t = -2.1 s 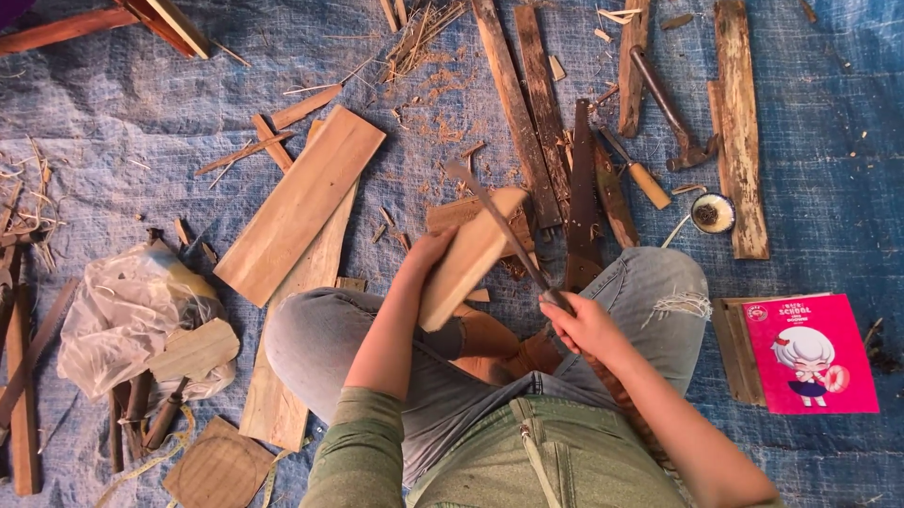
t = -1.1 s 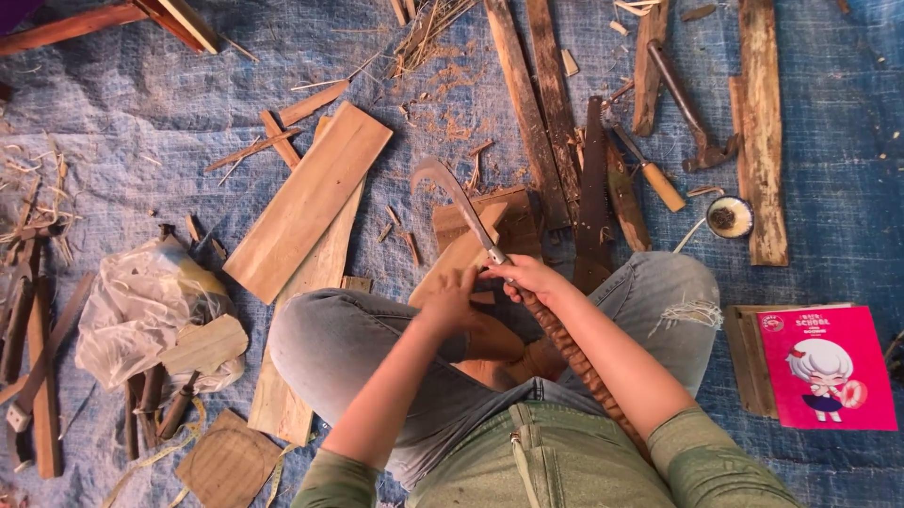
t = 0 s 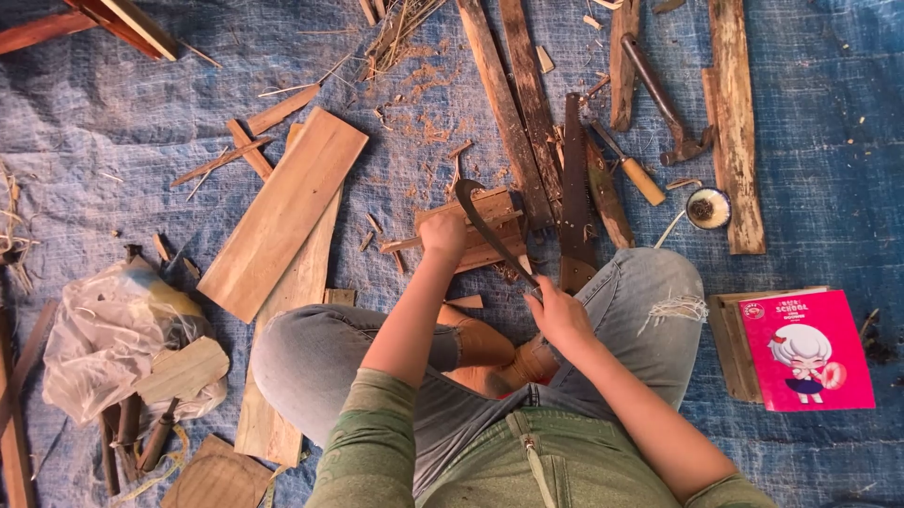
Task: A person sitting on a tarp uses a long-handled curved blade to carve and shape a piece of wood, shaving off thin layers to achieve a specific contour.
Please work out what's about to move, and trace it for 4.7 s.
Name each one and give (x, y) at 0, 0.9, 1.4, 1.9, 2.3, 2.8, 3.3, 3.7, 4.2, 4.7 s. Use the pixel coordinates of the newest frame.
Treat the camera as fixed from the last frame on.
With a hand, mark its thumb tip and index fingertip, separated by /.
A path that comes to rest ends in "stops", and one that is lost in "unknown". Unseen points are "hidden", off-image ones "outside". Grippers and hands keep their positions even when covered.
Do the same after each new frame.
long-handled curved blade: (528, 278) (525, 261) (521, 273) (507, 254) (515, 275) (517, 267) (519, 272) (512, 259) (508, 267) (532, 245)
left hand: (452, 222)/(453, 228) (455, 227)/(459, 234) (455, 230)/(456, 237) (456, 229)/(459, 236) (455, 230)/(456, 235) (452, 231)/(454, 238) (451, 231)/(455, 238) (452, 228)/(454, 235) (442, 229)/(440, 234) (438, 236)/(441, 236)
right hand: (529, 297)/(538, 282) (530, 272)/(541, 277) (528, 286)/(539, 286) (512, 264)/(522, 269) (523, 287)/(534, 283) (521, 275)/(533, 279) (525, 283)/(536, 281) (515, 264)/(526, 276) (510, 275)/(520, 286) (528, 256)/(528, 269)

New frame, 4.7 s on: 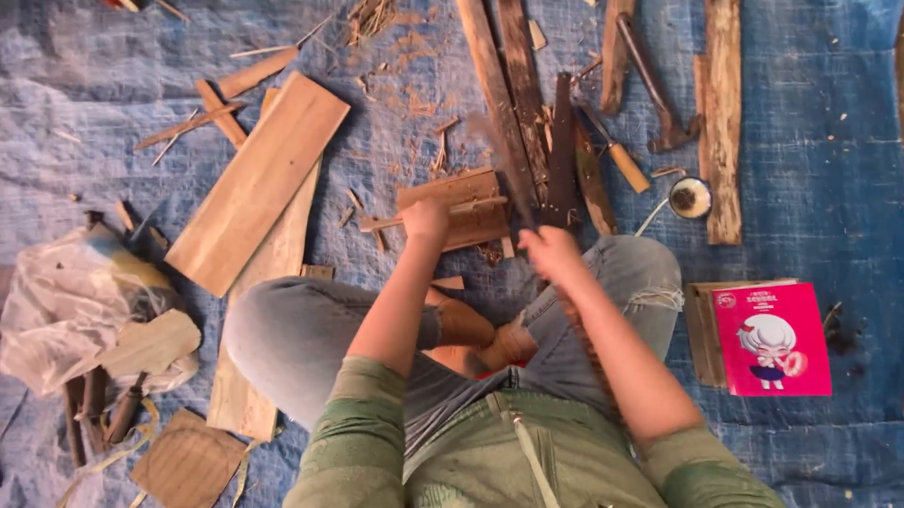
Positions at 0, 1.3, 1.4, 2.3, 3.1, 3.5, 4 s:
long-handled curved blade: (530, 223) (527, 255) (539, 246) (530, 225) (561, 215) (560, 383) (560, 383)
bottle-shaped wooden board: (441, 213) (447, 252) (449, 252) (452, 247) (457, 225) (479, 215) (509, 224)
left hand: (433, 212)/(436, 213) (448, 233)/(434, 215) (446, 233)/(432, 214) (450, 231)/(437, 214) (456, 224)/(439, 208) (471, 230)/(455, 219) (457, 213)/(461, 206)
right hand: (525, 235)/(525, 247) (522, 255)/(530, 262) (515, 256)/(518, 258) (510, 248)/(515, 258) (545, 221)/(555, 225) (574, 215)/(554, 218) (548, 244)/(548, 232)

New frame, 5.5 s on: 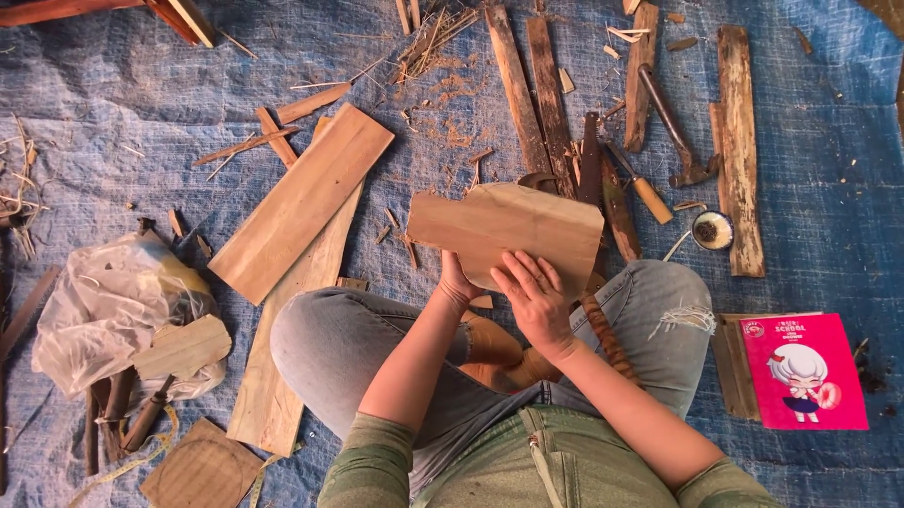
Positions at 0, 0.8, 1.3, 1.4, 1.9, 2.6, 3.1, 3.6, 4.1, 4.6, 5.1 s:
long-handled curved blade: (590, 303) (590, 303) (590, 303) (590, 303) (590, 303) (590, 303) (590, 303) (590, 303) (590, 303) (565, 242) (580, 258)
bottle-shaped wooden board: (508, 237) (525, 257) (501, 249) (499, 244) (531, 249) (538, 255) (538, 258) (540, 259) (532, 258) (519, 270) (510, 268)
left hand: (470, 229)/(494, 222) (442, 214)/(484, 224) (436, 202)/(484, 191) (436, 202)/(483, 187) (489, 236)/(486, 200) (498, 238)/(502, 219) (504, 243)/(507, 223) (504, 243)/(508, 222) (493, 240)/(494, 216) (481, 209)/(483, 207) (472, 210)/(474, 208)
right hand: (505, 281)/(489, 268) (579, 267)/(581, 269) (518, 306)/(502, 304) (521, 304)/(509, 299) (585, 263)/(591, 245) (575, 234)/(580, 221) (565, 218)/(561, 207) (592, 207)/(567, 204) (570, 236)/(565, 226) (569, 243)/(564, 231) (576, 287)/(584, 275)

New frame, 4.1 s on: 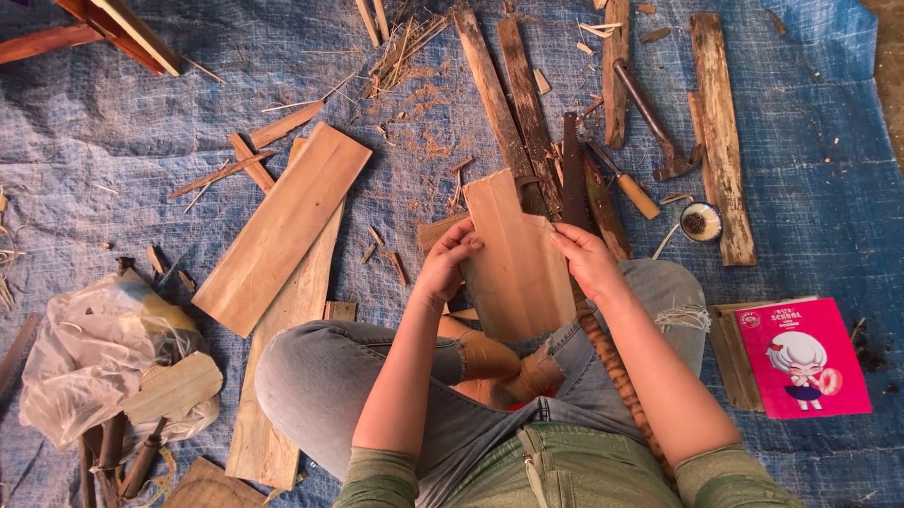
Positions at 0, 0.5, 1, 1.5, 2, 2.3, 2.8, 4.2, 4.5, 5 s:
long-handled curved blade: (585, 313) (547, 255) (563, 260) (552, 260) (550, 262) (564, 261) stops
bottle-shaped wooden board: (517, 261) (505, 275) (496, 273) (502, 276) (493, 268) (492, 273) (473, 258) (459, 243) (460, 244) (466, 245)
left hand: (477, 246)/(476, 221) (461, 215)/(463, 212) (452, 216)/(455, 213) (449, 215)/(451, 221) (444, 213)/(448, 218) (441, 210)/(444, 220) (448, 212)/(441, 226) (483, 239)/(454, 204) stops
right hand: (554, 236)/(548, 225) (554, 243)/(548, 230) (564, 285)/(571, 271) (559, 276)/(557, 285) (550, 275)/(554, 267) (564, 269)/(575, 264) (499, 238)/(508, 236) (487, 220)/(487, 217) (494, 221)/(494, 220) (509, 231)/(509, 230)

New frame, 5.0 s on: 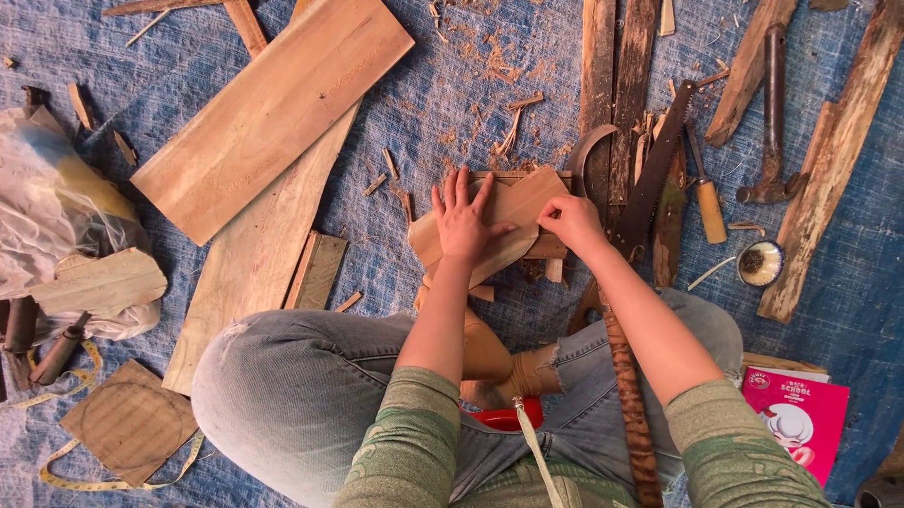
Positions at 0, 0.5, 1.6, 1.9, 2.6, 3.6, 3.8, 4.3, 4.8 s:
long-handled curved blade: (602, 286) (602, 286) (602, 286) (593, 263) (602, 272) (520, 243) (518, 242) (513, 237) (507, 238)
bottle-shaped wooden board: (489, 226) (489, 224) (486, 225) (485, 224) (467, 241) (420, 174) (429, 183) (436, 189) (432, 192)
left hand: (515, 230)/(492, 174) (517, 228)/(492, 171) (512, 228)/(489, 173) (513, 226)/(488, 173) (480, 215)/(467, 182) (413, 160)/(419, 160) (422, 170)/(427, 173) (425, 176)/(433, 178) (420, 178)/(427, 183)
right hand: (543, 222)/(543, 221) (525, 197)/(527, 190) (548, 224)/(551, 230) (574, 259)/(593, 232) (589, 280)/(593, 256) (509, 246)/(504, 265) (509, 247)/(502, 265) (505, 245)/(499, 262) (499, 245)/(492, 263)

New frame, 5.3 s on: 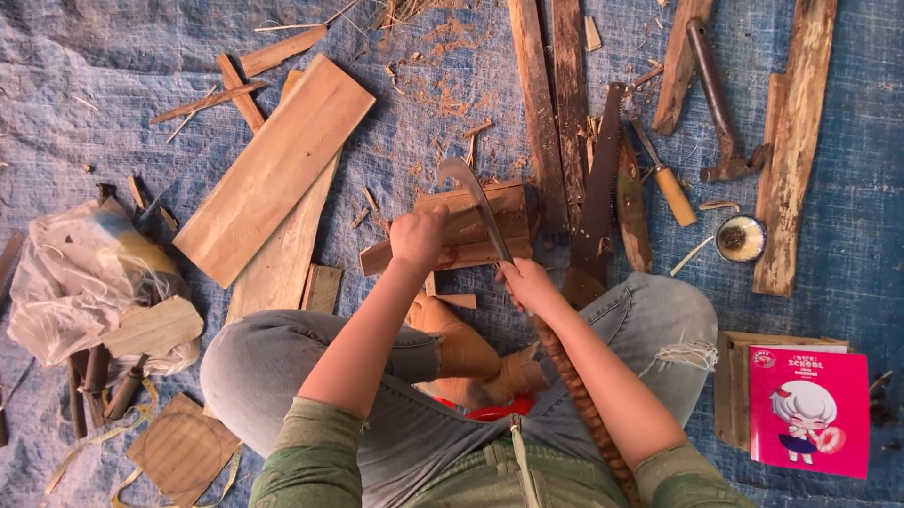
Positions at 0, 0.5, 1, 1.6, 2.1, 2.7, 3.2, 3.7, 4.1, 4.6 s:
long-handled curved blade: (506, 258) (512, 250) (520, 245) (502, 258) (503, 257) (516, 247) (501, 256) stops
bottle-shaped wooden board: (439, 233) (441, 228) (440, 233) (442, 232) (438, 220) stops
left hand: (430, 221)/(439, 221) (431, 220)/(437, 224) (433, 220)/(438, 223) (433, 220)/(439, 225) (427, 211)/(434, 222) stops

